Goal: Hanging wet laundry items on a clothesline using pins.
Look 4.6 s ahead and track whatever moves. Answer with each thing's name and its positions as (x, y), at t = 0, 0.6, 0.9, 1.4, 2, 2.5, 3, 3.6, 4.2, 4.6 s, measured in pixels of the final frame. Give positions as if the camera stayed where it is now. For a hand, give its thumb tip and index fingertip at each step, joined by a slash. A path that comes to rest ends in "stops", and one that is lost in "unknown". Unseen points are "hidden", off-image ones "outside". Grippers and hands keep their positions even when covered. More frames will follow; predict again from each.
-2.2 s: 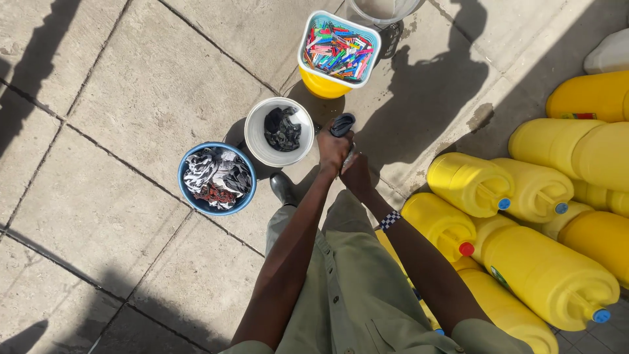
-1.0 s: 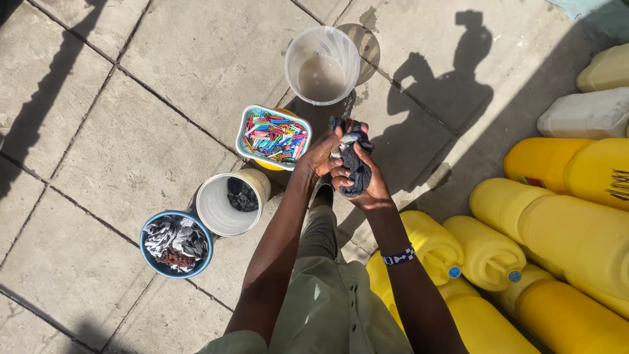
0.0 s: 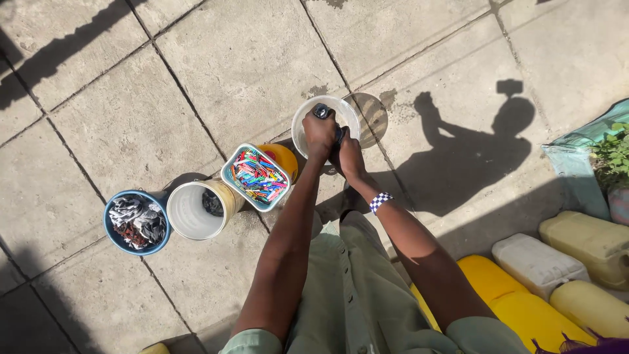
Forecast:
dark grey garment: (334, 128) (344, 100) (345, 109) (321, 108) (315, 100) (292, 114) (293, 145) (290, 156) (292, 175) (294, 160)
left hand: (333, 112)/(325, 112) (316, 80)/(326, 74) (303, 89)/(317, 77) (288, 100)/(294, 95) (282, 102)/(269, 96) (244, 127)/(236, 117) (237, 152)/(242, 153) (230, 177)/(224, 169) (241, 184)/(251, 178) (253, 187)/(258, 187)
right hand: (338, 139)/(341, 135) (351, 111)/(354, 86) (370, 86)/(360, 84) (339, 85)/(340, 80) (317, 57)/(324, 62) (345, 79)/(338, 64) (332, 112)/(328, 97) (341, 118)/(346, 103) (321, 122)/(326, 115) (335, 109)/(338, 107)

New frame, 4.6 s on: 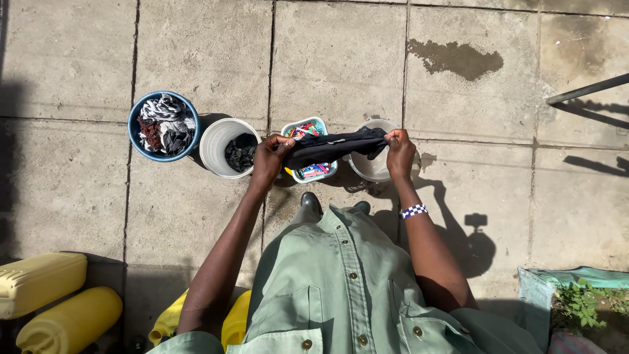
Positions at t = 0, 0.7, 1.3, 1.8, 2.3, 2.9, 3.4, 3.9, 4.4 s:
dark grey garment: (334, 148) (322, 213) (328, 218) (326, 215) (331, 216) (351, 214) (350, 208) (368, 204) (362, 235)
clear plastic bucket: (374, 157) (374, 157) (374, 157) (374, 157) (374, 157) (385, 154) (402, 190) (402, 234) (402, 234)
left hand: (294, 144)/(295, 147) (319, 218)/(323, 223) (321, 235)/(326, 238) (323, 230)/(329, 234) (327, 234)/(331, 237) (346, 227)/(338, 216) (342, 218)/(333, 212) (356, 223)/(354, 220) (351, 247)/(361, 240)
right hand: (389, 136)/(392, 137) (349, 192)/(347, 193) (338, 164)/(338, 163) (326, 162)/(328, 162) (384, 185)/(386, 189) (393, 182)/(388, 185) (398, 220)/(399, 218) (385, 246)/(383, 244) (375, 221)/(373, 224)

